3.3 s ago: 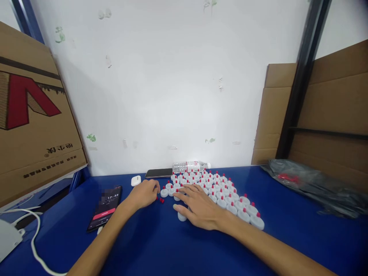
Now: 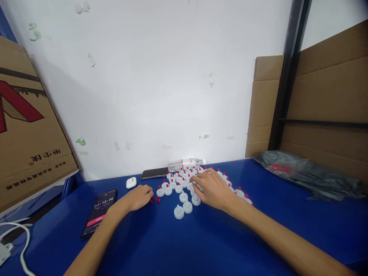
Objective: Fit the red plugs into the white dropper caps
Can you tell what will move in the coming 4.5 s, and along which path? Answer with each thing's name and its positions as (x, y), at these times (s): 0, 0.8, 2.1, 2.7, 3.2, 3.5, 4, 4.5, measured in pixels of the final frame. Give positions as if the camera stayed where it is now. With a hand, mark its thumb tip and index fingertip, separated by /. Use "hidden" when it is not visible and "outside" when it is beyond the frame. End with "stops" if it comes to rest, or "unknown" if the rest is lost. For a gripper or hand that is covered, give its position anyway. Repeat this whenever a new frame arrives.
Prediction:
white dropper cap: hidden (191, 194) (184, 190) (185, 190) (203, 169) (194, 187) (189, 197) (186, 197)
left hand: (150, 193)/(149, 201) (162, 185)/(158, 194) (179, 190)/(179, 194) (182, 182)/(175, 195) (158, 176)/(150, 185) (163, 181)/(163, 182) (153, 181)/(155, 184) (151, 187)/(154, 187)
right hand: (194, 183)/(195, 186) (191, 182)/(190, 182) (190, 194)/(182, 190) (184, 196)/(180, 188) (202, 171)/(202, 167) (191, 189)/(190, 186) (189, 191)/(190, 192) (189, 189)/(187, 187)

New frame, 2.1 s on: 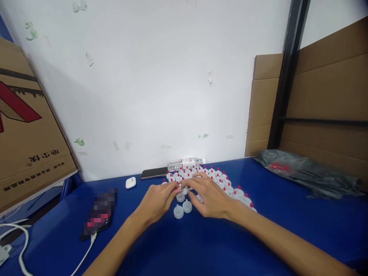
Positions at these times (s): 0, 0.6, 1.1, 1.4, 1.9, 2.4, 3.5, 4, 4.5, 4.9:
white dropper cap: (184, 189) (183, 190) (201, 168) (192, 187) (187, 197) (184, 197) stops
white dropper cap: hidden hidden hidden hidden hidden hidden (187, 183) (182, 190) (196, 174) (194, 186)
left hand: (179, 190)/(178, 193) (182, 181)/(174, 195) (158, 176)/(150, 185) (163, 181)/(163, 182) (152, 181)/(155, 183) (151, 187)/(154, 187) (164, 180)/(167, 183) (180, 194)/(179, 193) (161, 176)/(158, 194) (150, 185)/(150, 189)
right hand: (190, 194)/(182, 190) (183, 196)/(180, 187) (201, 170)/(202, 167) (191, 188)/(190, 186) (189, 190)/(190, 192) (188, 188)/(187, 187) (186, 189)/(184, 181) (188, 195)/(185, 198) (197, 178)/(194, 182) (192, 186)/(189, 188)

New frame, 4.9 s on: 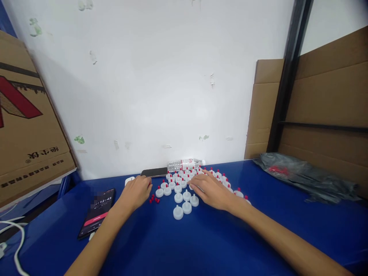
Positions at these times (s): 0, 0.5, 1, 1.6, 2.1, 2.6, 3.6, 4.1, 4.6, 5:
white dropper cap: (159, 192) (159, 192) (159, 192) (163, 198) (163, 192) (180, 189) (193, 184) hidden hidden hidden
left hand: (150, 184)/(149, 189) (147, 193)/(151, 195) (152, 187)/(152, 194) (158, 185)/(164, 180) (164, 186)/(160, 192) (176, 187)/(175, 189) (163, 173)/(159, 191) (158, 182)/(158, 183) (152, 187)/(153, 188) (151, 188)/(154, 190)
right hand: (192, 186)/(190, 189) (191, 190)/(191, 195) (190, 189)/(196, 198) (190, 189)/(191, 196) (189, 189)/(187, 192) (183, 203)/(176, 201) (189, 197)/(190, 198) (190, 188)/(184, 187) (190, 191)/(178, 186) (184, 212)/(169, 209)

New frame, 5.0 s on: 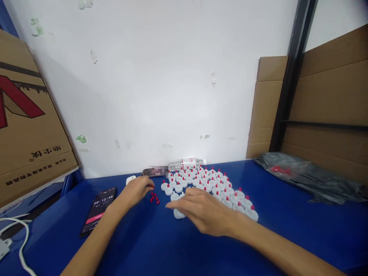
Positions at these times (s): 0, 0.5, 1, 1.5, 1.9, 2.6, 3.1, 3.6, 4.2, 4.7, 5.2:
white dropper cap: (164, 186) (164, 186) (164, 186) (165, 179) (186, 183) (196, 176) (197, 187) (197, 220) stops
white dropper cap: (168, 191) (168, 191) (168, 191) (168, 191) (168, 191) (168, 191) (168, 191) (168, 191) (169, 191) (171, 183) (190, 188)
small red plug: hidden hidden hidden hidden hidden hidden hidden (168, 186) (168, 186) (168, 182) (183, 189)
left hand: (151, 187)/(155, 189) (153, 190)/(157, 192) (161, 184)/(166, 177) (161, 178)/(163, 179) (180, 184)/(181, 186) (162, 172)/(160, 189) (159, 181)/(159, 185) (158, 191)/(162, 190) (168, 188)/(169, 188) (168, 183)/(170, 183) (184, 191)/(186, 190)
right hand: (184, 211)/(169, 209) (182, 221)/(175, 224) (181, 216)/(177, 216) (184, 202)/(180, 199) (184, 194)/(180, 172) (195, 179)/(188, 172) (189, 194)/(191, 191) (196, 221)/(192, 218) (189, 192)/(189, 199) (190, 190)/(186, 189) (189, 192)/(184, 183)

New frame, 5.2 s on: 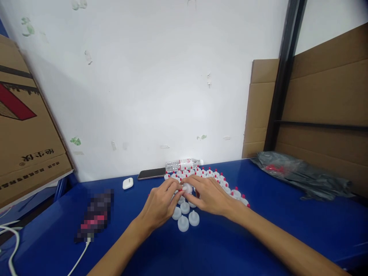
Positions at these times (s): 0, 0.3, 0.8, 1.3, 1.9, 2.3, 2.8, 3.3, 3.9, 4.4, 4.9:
white dropper cap: (187, 189) (189, 192) (199, 174) (201, 203) (199, 213) stops
white dropper cap: hidden hidden (176, 189) (176, 189) (174, 190) (169, 187) (187, 187) (185, 186) (200, 182) (200, 193) (204, 194)
small red plug: hidden hidden hidden hidden (173, 185) (167, 185) (183, 188) hidden hidden hidden hidden
left hand: (182, 192)/(183, 191) (176, 191)/(177, 197) (161, 183)/(161, 190) (165, 190)/(166, 191) (168, 188)/(175, 184) (168, 186)/(168, 187) (181, 191)/(181, 192) (177, 186)/(173, 199) (165, 185)/(165, 189) (167, 193)/(167, 195) (165, 185)/(166, 190)
right hand: (186, 193)/(182, 184) (189, 194)/(186, 191) (190, 186)/(188, 186) (194, 201)/(196, 204) (192, 202)/(199, 205) (190, 189)/(194, 193) (185, 195)/(181, 181) (190, 190)/(185, 181) (197, 184)/(197, 181) (199, 195)/(203, 199) (202, 186)/(203, 184)

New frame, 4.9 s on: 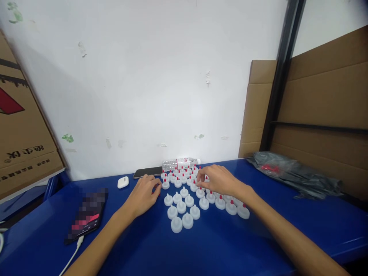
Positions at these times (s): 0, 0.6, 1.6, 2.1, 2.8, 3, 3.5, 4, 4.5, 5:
white dropper cap: (205, 179) (185, 181) (182, 187) (203, 170) hidden hidden hidden hidden hidden hidden
white dropper cap: hidden hidden hidden (180, 189) (180, 189) (179, 190) (183, 189) (179, 192) (198, 172) (194, 189)
left hand: (161, 185)/(162, 190) (170, 184)/(172, 185) (177, 184)/(174, 199) (153, 174)/(150, 184) (162, 183)/(162, 190) (164, 182)/(164, 189) (169, 184)/(171, 182) (173, 187)/(170, 197) (154, 171)/(147, 184) (165, 189)/(165, 189)
right hand: (199, 185)/(200, 183) (190, 186)/(187, 184) (178, 192)/(178, 181) (199, 170)/(200, 168) (185, 193)/(180, 187) (179, 198)/(174, 190) (180, 193)/(175, 188) (179, 198)/(181, 200) (197, 174)/(193, 171) (192, 183)/(199, 192)

